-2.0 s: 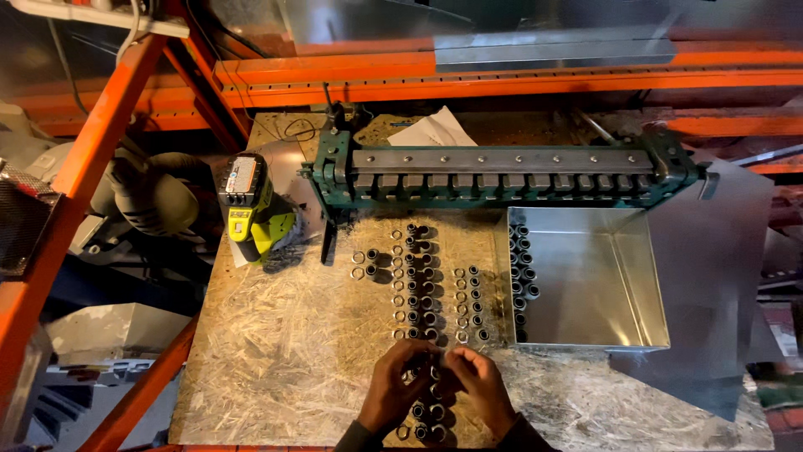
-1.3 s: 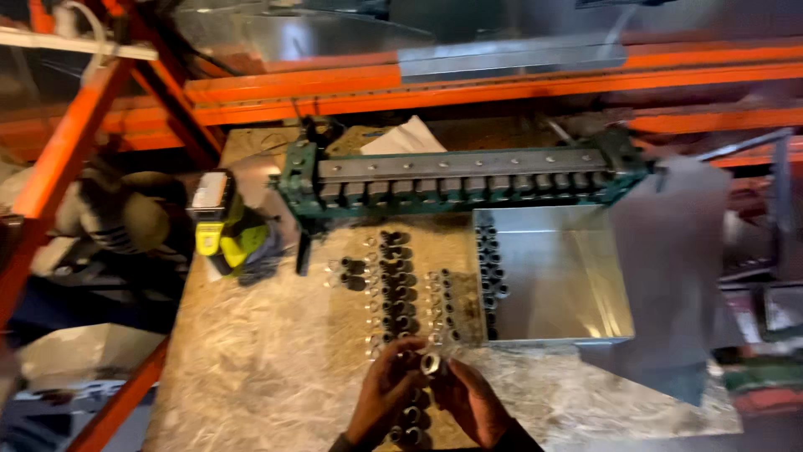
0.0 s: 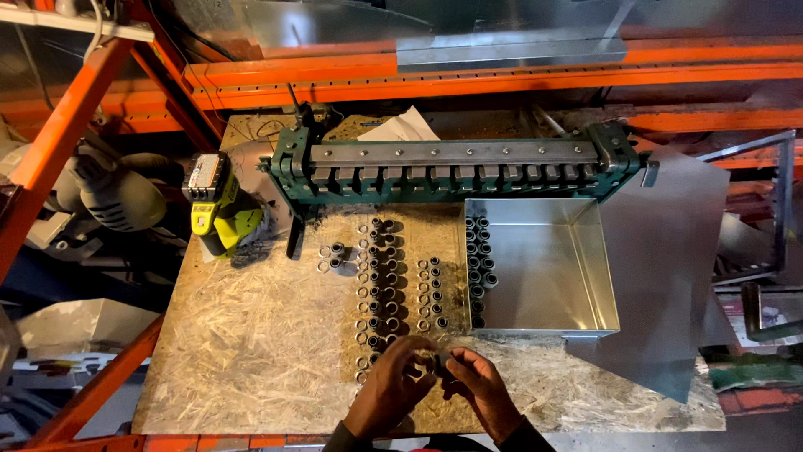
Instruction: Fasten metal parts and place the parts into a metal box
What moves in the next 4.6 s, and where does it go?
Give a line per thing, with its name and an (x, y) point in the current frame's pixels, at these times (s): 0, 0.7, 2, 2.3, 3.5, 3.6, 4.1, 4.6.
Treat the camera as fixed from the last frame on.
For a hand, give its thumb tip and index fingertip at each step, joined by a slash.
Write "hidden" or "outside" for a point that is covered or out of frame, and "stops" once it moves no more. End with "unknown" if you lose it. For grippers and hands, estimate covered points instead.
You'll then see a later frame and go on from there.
grey threaded metal fitting: (440, 363) (442, 361) (443, 362) (442, 359) (451, 344) (470, 326) (500, 293) (499, 293)
thin metal locknut: (435, 362) (435, 361) (435, 362) (435, 360) (443, 344) (463, 324) hidden hidden
left hand: (428, 375)/(439, 354) (434, 358)/(429, 342) (432, 369)/(431, 354) (429, 374)/(431, 354) (432, 371)/(427, 345) (427, 365)/(424, 343) (409, 367)/(412, 355) (396, 367)/(400, 359)
right hand: (448, 360)/(442, 358) (448, 358)/(441, 356) (444, 360)/(437, 358) (443, 361)/(438, 364) (449, 353)/(443, 342) (462, 337)/(460, 324) (491, 299)/(501, 282) (497, 306)/(500, 282)

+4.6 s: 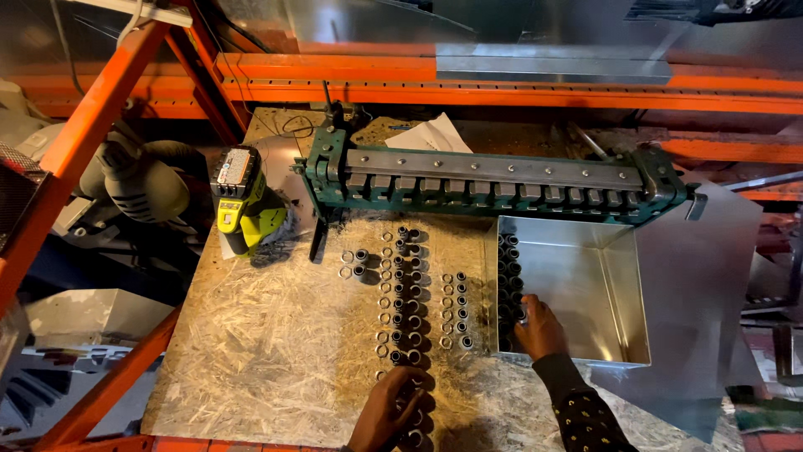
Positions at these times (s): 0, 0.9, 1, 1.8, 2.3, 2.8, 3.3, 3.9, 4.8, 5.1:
grey threaded metal fitting: (359, 270) (359, 270) (359, 270) (359, 270) (365, 275) (360, 295) (389, 338) (419, 349) (455, 363) (460, 365)
thin metal locknut: (345, 272) (345, 272) (347, 270) (339, 293) (315, 345) (316, 341) (360, 332) (400, 340) (443, 354) (448, 358)
left hand: (423, 390)/(426, 381) (351, 282)/(349, 279) (351, 282)/(349, 272) (341, 299)/(340, 299) (333, 343)/(332, 344) (328, 345)/(328, 350) (368, 338)/(370, 330) (406, 348)/(414, 335) (441, 357)/(446, 351) (446, 360)/(448, 355)
right hand: (517, 327)/(522, 302) (504, 360)/(512, 341) (495, 366)/(504, 346) (388, 322)/(381, 307) (363, 286)/(360, 275) (357, 303)/(370, 282) (390, 352)/(399, 330) (421, 364)/(426, 341) (454, 379)/(460, 352) (456, 384)/(463, 357)

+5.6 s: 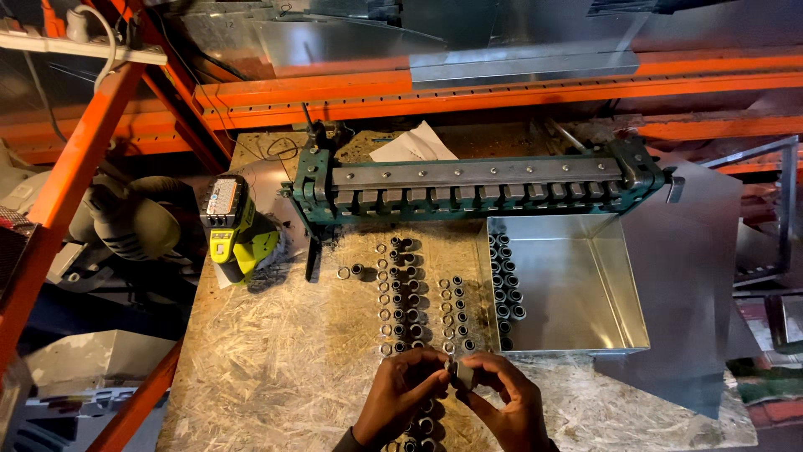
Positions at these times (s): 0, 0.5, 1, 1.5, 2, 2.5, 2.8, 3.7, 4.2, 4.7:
thin metal locknut: (450, 372) (451, 384) (460, 389) (453, 374) (451, 372) (454, 373) (454, 375) (453, 382) stops
left hand: (450, 372)/(453, 367) (458, 399)/(459, 369) (465, 402)/(468, 373) (464, 387)/(452, 358) (459, 383)/(446, 368) (453, 379)/(447, 366) (440, 382)/(443, 370) (439, 383)/(438, 375) (437, 385)/(436, 380) (452, 391)/(439, 379)
right hand: (460, 390)/(465, 363) (463, 399)/(467, 371) (467, 399)/(467, 376) (471, 384)/(466, 370) (471, 382)/(462, 365) (472, 383)/(459, 369) (474, 383)/(457, 372) (472, 386)/(462, 381) stops

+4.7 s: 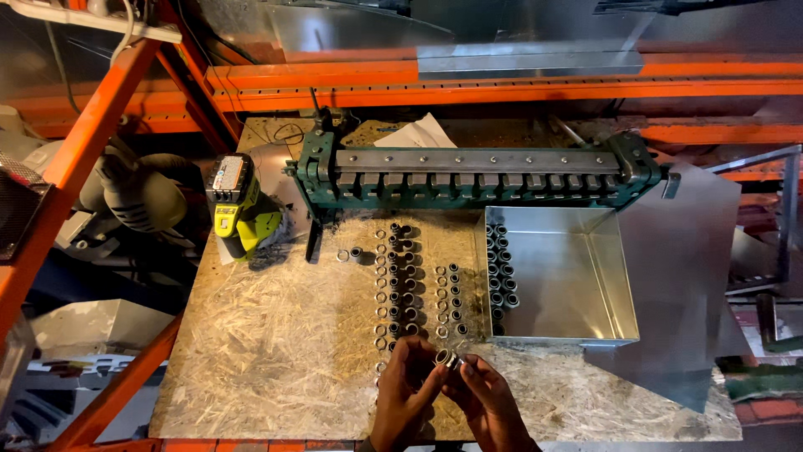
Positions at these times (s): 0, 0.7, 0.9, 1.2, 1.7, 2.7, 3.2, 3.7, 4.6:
grey threaded metal fitting: (449, 362) (447, 361) (448, 362) (446, 361) (451, 360) (462, 364) (461, 366) (464, 363) (515, 319)
left hand: (443, 364)/(431, 353) (438, 363)/(429, 351) (424, 372)/(427, 356) (431, 368)/(428, 349) (434, 369)/(443, 350) (455, 372)/(454, 353) (460, 374)/(455, 356) (456, 374)/(455, 353) (388, 367)/(391, 359)
right hand: (462, 366)/(456, 357) (459, 368)/(454, 358) (461, 365)/(452, 356) (460, 363)/(461, 364) (466, 359)/(456, 363) (455, 380)/(458, 351) (462, 364)/(454, 361) (459, 354)/(453, 363) (512, 324)/(519, 316)

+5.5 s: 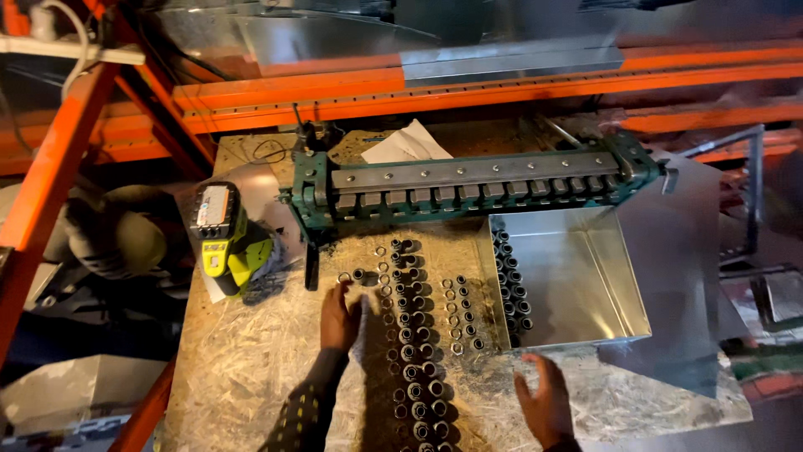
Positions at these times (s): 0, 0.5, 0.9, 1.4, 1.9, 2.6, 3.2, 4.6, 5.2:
grey threaded metal fitting: (358, 274) (358, 274) (358, 274) (358, 274) (362, 287) (374, 376) (415, 389) (486, 394) (489, 392)
thin metal locknut: (344, 277) (345, 275) (338, 299) (316, 380) (322, 382) (364, 373) (401, 385) (478, 391) (483, 389)
left hand: (361, 297)/(353, 284) (341, 287)/(350, 279) (338, 305)/(339, 298) (315, 386)/(317, 374) (320, 382)/(326, 373) (362, 374)/(367, 361) (402, 386)/(412, 373) (479, 397)/(469, 364) (462, 407)/(462, 387)
right hand: (518, 374)/(525, 356) (483, 392)/(488, 374) (427, 377)/(426, 365) (368, 308)/(363, 288) (365, 296)/(357, 275) (381, 393)/(381, 368) (415, 403)/(421, 377) (486, 386)/(466, 392) (501, 384)/(473, 388)

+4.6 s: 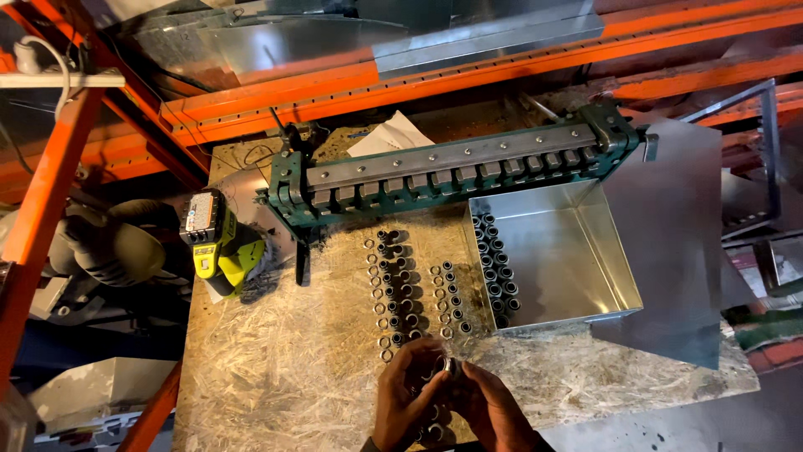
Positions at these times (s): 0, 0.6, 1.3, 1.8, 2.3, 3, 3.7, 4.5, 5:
grey threaded metal fitting: (453, 369) (460, 368) (459, 367) (459, 361) (459, 357) (458, 360) (458, 364) (469, 372) (498, 340)
thin metal locknut: (447, 367) (455, 365) (455, 363) (455, 359) (455, 355) (453, 358) (453, 361) (465, 371) (490, 339)
left hand: (448, 372)/(439, 342) (435, 383)/(432, 365) (438, 376)/(439, 365) (447, 364)/(440, 352) (454, 362)/(442, 349) (453, 361)/(440, 345) (456, 369)/(442, 351) (460, 378)/(453, 348) (438, 379)/(432, 353)
right hand: (464, 363)/(446, 370) (478, 360)/(453, 366) (478, 360)/(454, 361) (474, 355)/(461, 366) (473, 353)/(458, 360) (467, 360)/(456, 359) (470, 366)/(454, 360) (473, 372)/(464, 364) (490, 345)/(487, 334)

